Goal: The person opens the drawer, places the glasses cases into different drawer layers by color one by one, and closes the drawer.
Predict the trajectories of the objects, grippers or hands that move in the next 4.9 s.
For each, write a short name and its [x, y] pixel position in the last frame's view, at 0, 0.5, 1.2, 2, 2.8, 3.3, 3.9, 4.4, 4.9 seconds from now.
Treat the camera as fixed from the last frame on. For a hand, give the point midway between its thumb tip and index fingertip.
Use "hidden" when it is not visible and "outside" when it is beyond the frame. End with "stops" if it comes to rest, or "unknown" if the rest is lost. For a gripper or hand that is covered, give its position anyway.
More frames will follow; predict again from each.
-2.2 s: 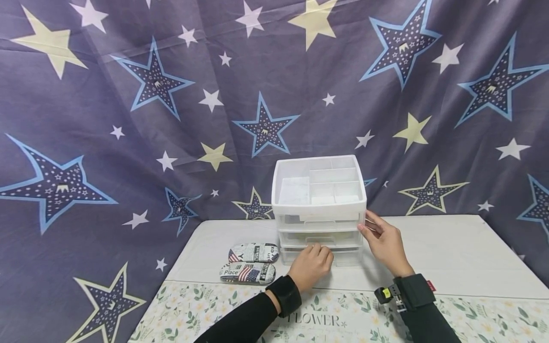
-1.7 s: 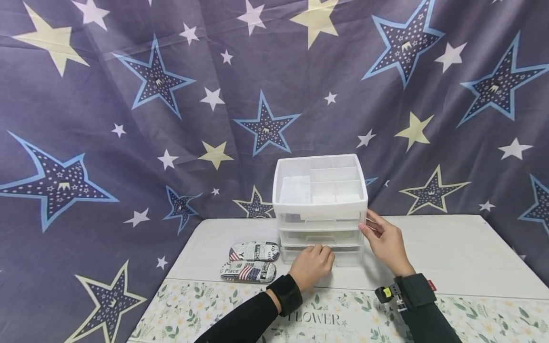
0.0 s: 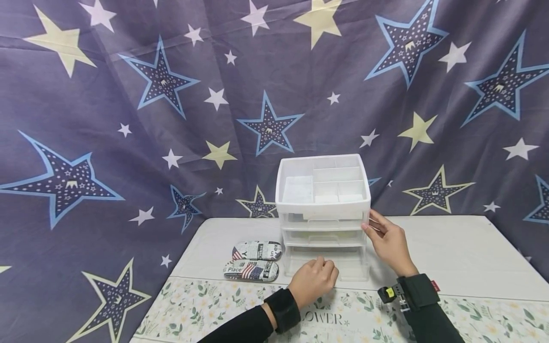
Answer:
clear plastic drawer: [326, 264] [326, 268] [327, 271] stops
left hand: [319, 265] [321, 272] [321, 279] [321, 284] [322, 290] [324, 291] [323, 291] [303, 262] [277, 253]

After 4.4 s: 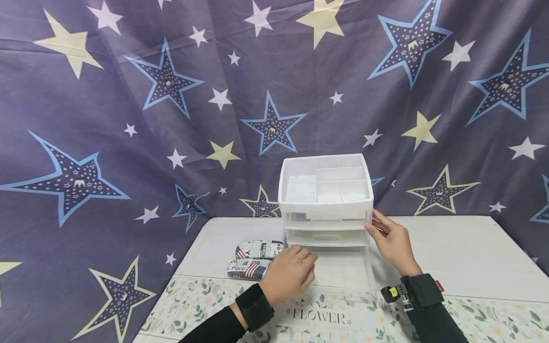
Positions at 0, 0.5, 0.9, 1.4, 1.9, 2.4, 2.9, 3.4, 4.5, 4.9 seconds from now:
newsprint glasses case with large US flag: [254, 270] [254, 270] [254, 270] [254, 270] [254, 270] [254, 270] [254, 272] [255, 269] [272, 251] [289, 249]
left hand: [305, 261] [280, 252] [267, 254] [260, 265] [254, 268] [252, 269] [251, 272] [252, 271] [268, 252] [285, 249]

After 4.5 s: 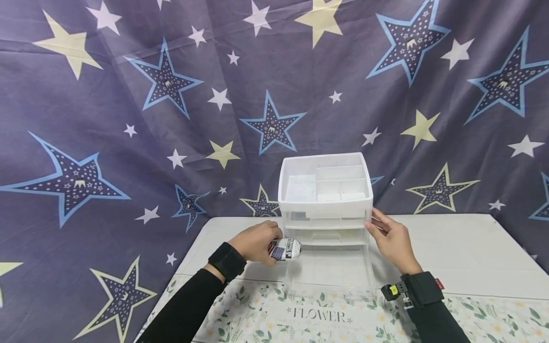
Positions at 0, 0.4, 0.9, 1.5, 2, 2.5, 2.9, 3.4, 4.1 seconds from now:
newsprint glasses case with large US flag: [272, 250] [289, 248] [308, 250] [323, 259] [324, 261] [324, 264] [324, 269] [324, 274] [325, 274]
left hand: [268, 251] [285, 248] [302, 251] [315, 259] [317, 261] [316, 266] [314, 271] [316, 274] [305, 272]

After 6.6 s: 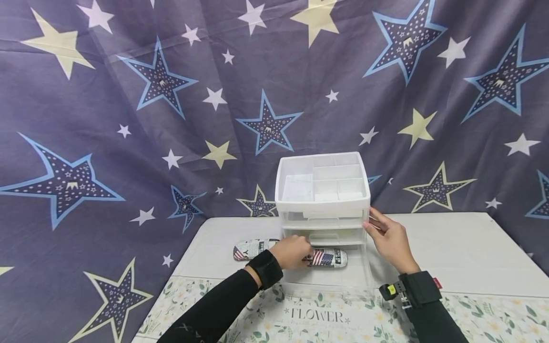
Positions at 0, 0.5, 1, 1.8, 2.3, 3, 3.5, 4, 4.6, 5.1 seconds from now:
newsprint glasses case with black lettering: [258, 250] [258, 250] [258, 250] [258, 250] [258, 249] [257, 250] [252, 248] [251, 246] [267, 247] [290, 249]
left hand: [296, 260] [292, 259] [275, 249] [260, 248] [254, 250] [251, 251] [249, 249] [248, 247] [262, 246] [284, 247]

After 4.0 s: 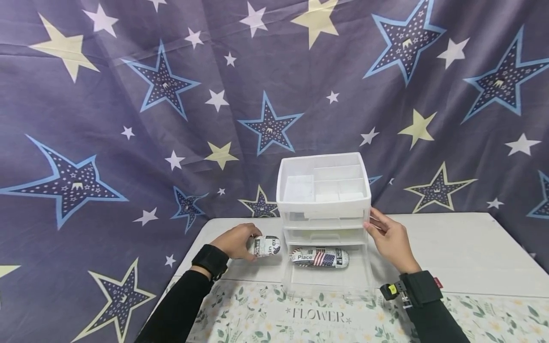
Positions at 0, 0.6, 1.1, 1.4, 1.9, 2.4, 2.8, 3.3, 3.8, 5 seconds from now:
newsprint glasses case with black lettering: [253, 246] [269, 247] [292, 248] [306, 253] [318, 260] [323, 265] [324, 269] [323, 271] stops
left hand: [250, 247] [264, 246] [286, 247] [298, 252] [311, 261] [317, 266] [319, 267] [319, 270] [318, 273] [317, 274]

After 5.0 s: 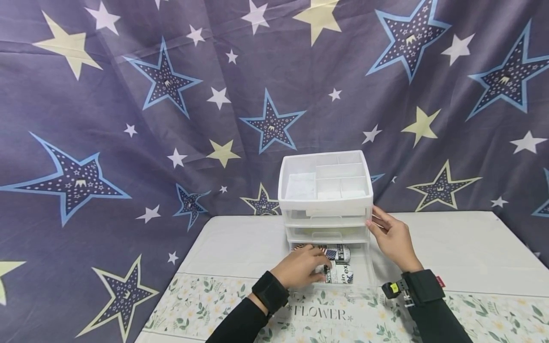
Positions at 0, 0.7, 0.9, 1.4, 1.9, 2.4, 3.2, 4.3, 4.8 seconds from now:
left hand: [319, 272] [324, 273] [326, 276] [327, 284] [326, 285] [331, 286] [329, 287] [331, 282] [328, 275]

